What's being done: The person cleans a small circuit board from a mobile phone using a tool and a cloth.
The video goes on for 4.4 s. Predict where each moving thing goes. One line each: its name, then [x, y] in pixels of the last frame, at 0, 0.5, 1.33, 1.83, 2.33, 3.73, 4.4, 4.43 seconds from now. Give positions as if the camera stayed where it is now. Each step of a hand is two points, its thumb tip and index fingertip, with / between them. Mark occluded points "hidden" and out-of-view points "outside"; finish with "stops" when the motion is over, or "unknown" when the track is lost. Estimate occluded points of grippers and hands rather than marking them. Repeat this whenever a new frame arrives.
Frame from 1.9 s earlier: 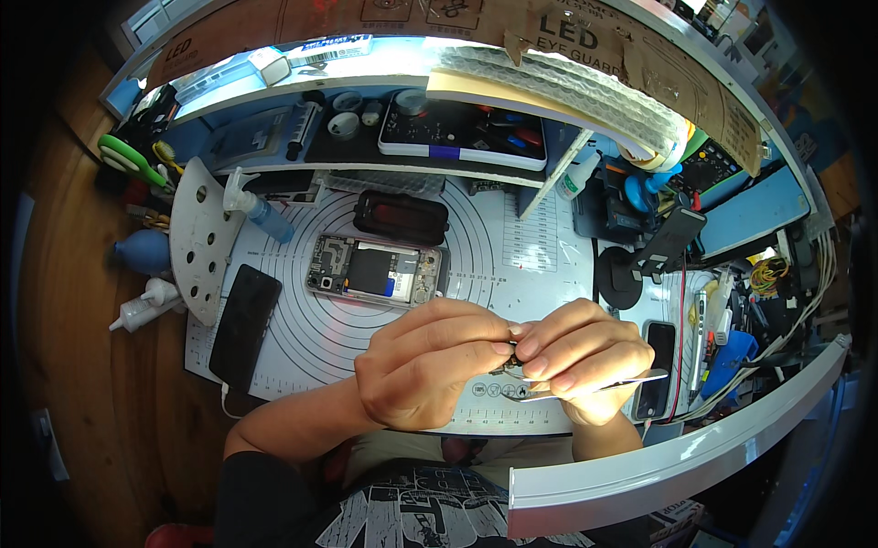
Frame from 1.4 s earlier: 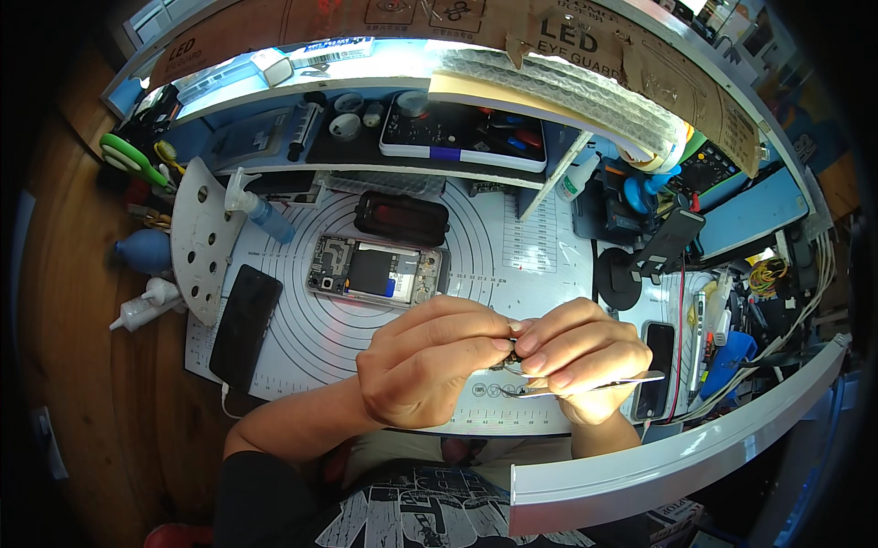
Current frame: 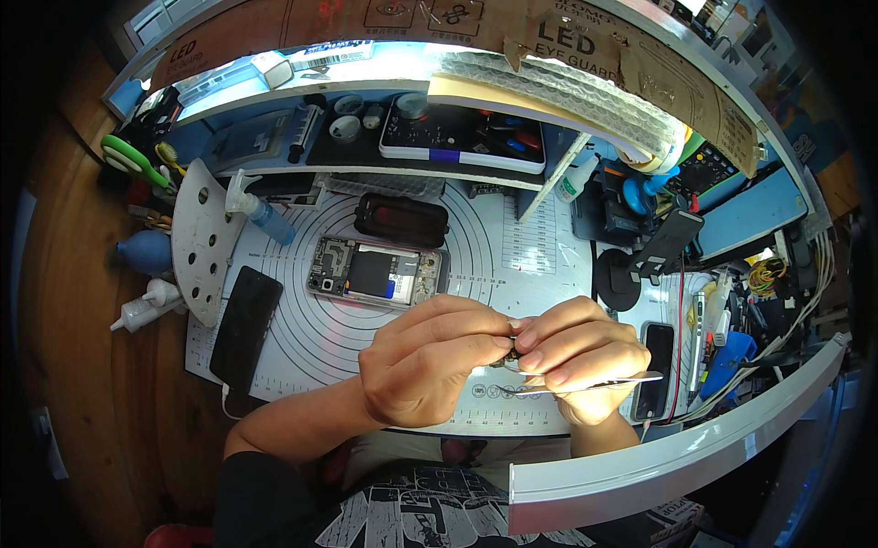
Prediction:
right hand: [524, 395]/[542, 380] [527, 397]/[542, 381] [531, 403]/[542, 384] [542, 406]/[548, 388] [530, 399]/[541, 380] [525, 397]/[538, 379] [536, 398]/[541, 378] [537, 398]/[542, 378]

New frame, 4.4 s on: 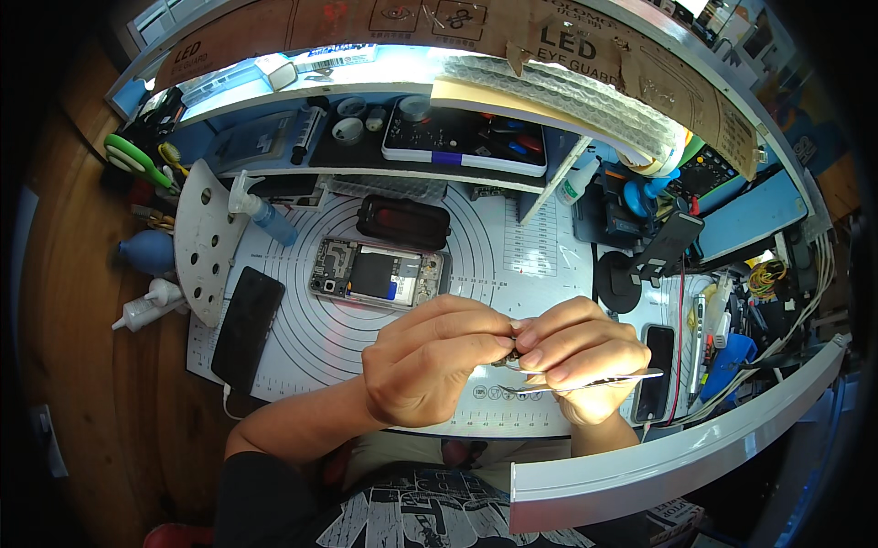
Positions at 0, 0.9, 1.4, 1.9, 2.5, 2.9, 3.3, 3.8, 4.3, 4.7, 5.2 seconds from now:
right hand: [537, 398]/[543, 379] [541, 401]/[543, 379] [545, 402]/[551, 377] [544, 402]/[549, 377] [547, 398]/[553, 379] [550, 395]/[557, 377] [532, 395]/[540, 378] [521, 382]/[543, 375] [530, 387]/[543, 376] [528, 390]/[542, 378] [530, 395]/[541, 384]

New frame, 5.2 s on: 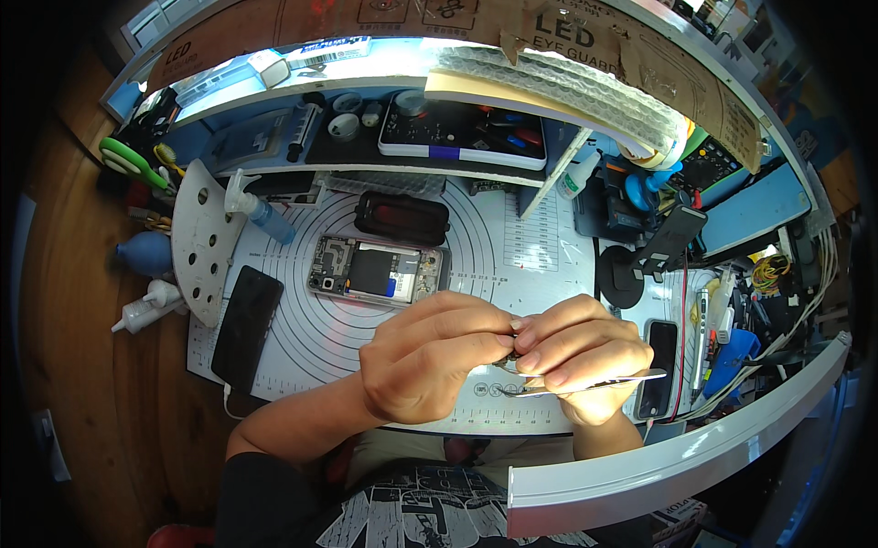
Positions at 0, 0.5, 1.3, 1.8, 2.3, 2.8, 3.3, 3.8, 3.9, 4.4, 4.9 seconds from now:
small green circuit board: [510, 359] [510, 359] [509, 359] [510, 359] [511, 357] [511, 358] [509, 359] [478, 271] [477, 269] hidden hidden
curved metal tweezers: [586, 384] [585, 383] [582, 381] [581, 380] [584, 386] [585, 389] [585, 392] [623, 304] [606, 347] [567, 409] [562, 412]
small translucent bottle: hidden hidden hidden hidden hidden hidden hidden hidden hidden [729, 324] [715, 283]
right hand: [531, 394]/[541, 383] [530, 400]/[541, 381] [531, 399]/[541, 382] [530, 398]/[541, 383] [522, 392]/[538, 381] [528, 393]/[544, 381] [527, 398]/[538, 382] [558, 275]/[555, 252] [552, 321]/[554, 303] [571, 370]/[571, 354] [701, 275]/[714, 286]

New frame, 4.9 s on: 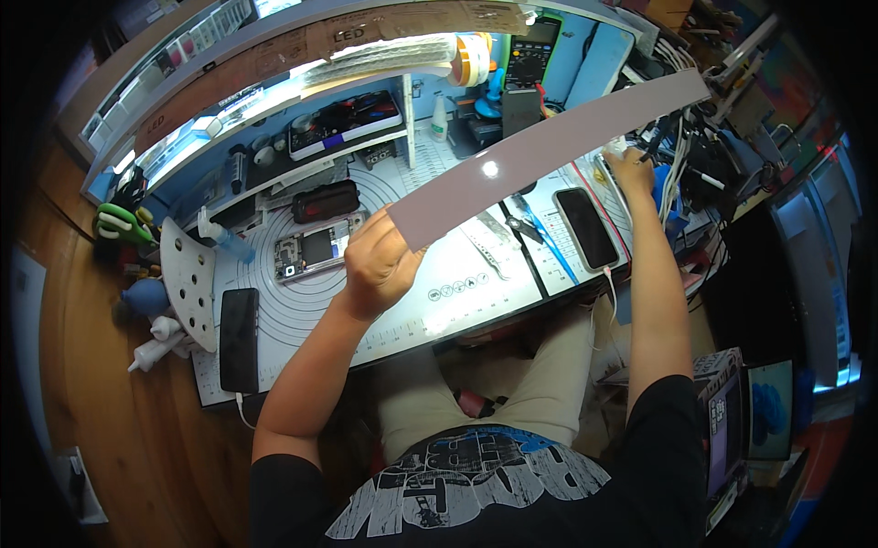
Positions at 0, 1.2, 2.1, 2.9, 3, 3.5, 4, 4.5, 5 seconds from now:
small translucent bottle: [615, 151] [553, 209] [609, 158] [613, 165] stops
thin blue-handled tool: [549, 242] [549, 242] [549, 242] [535, 217] [533, 217] hidden hidden hidden hidden
left hand: [422, 235]/[429, 225] [440, 243]/[448, 229] [429, 235]/[436, 221] [424, 239]/[427, 230] [426, 239]/[427, 229] [436, 238]/[430, 228] [433, 240]/[427, 240] [429, 236]/[424, 238] [427, 232]/[422, 236]
right hand: [602, 154]/[621, 158] [579, 210]/[552, 193] [592, 163]/[608, 137] [530, 214]/[538, 213] [530, 214]/[540, 214] [499, 236]/[498, 203] [460, 257]/[457, 229] [459, 256]/[456, 232] [462, 256]/[459, 239]

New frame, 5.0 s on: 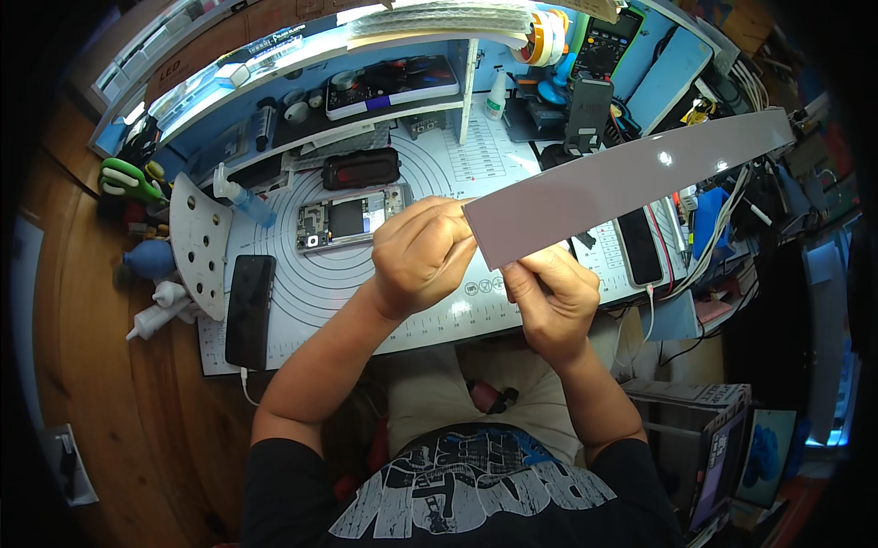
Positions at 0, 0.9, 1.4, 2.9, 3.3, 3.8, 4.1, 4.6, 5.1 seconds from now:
small green circuit board: hidden hidden hidden [497, 220] [492, 208] [486, 200] [485, 200] stops
curved metal tweezers: hidden hidden hidden hidden hidden [516, 167] [514, 194] [507, 257] [553, 169]
thin blue-handled tool: hidden [537, 297] [526, 312] [562, 186] [562, 186] [562, 186] [562, 186] [562, 186] hidden
left hand: [474, 221]/[471, 225] [475, 222]/[469, 230] [475, 223]/[469, 233] [478, 231]/[468, 214] [473, 217]/[466, 201] [464, 213]/[460, 196] [462, 215]/[460, 195] [456, 209]/[453, 189] [464, 209]/[455, 189]
right hand: [510, 254]/[510, 235] [512, 257]/[508, 232] [504, 273]/[498, 245] [527, 260]/[529, 250] [534, 253]/[539, 244] [555, 150]/[554, 137] [507, 201]/[501, 177] [492, 276]/[484, 267] [527, 177]/[522, 160]

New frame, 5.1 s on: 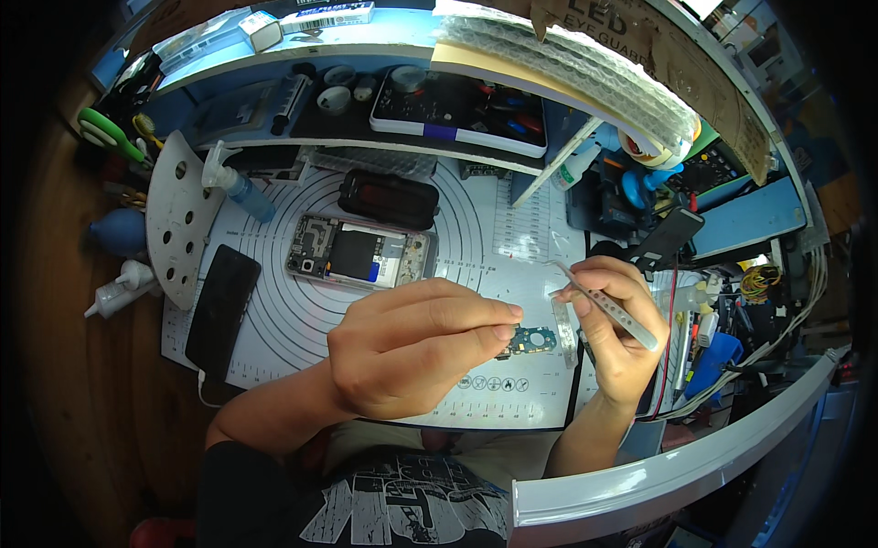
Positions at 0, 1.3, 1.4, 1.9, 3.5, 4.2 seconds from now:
curved metal tweezers: [608, 304] [596, 392] [592, 392] [588, 397] stops
right hand: [575, 299]/[580, 279] [552, 394]/[573, 382] [549, 391]/[572, 382] [556, 395]/[570, 385] [549, 396]/[566, 388] [546, 395]/[564, 387]

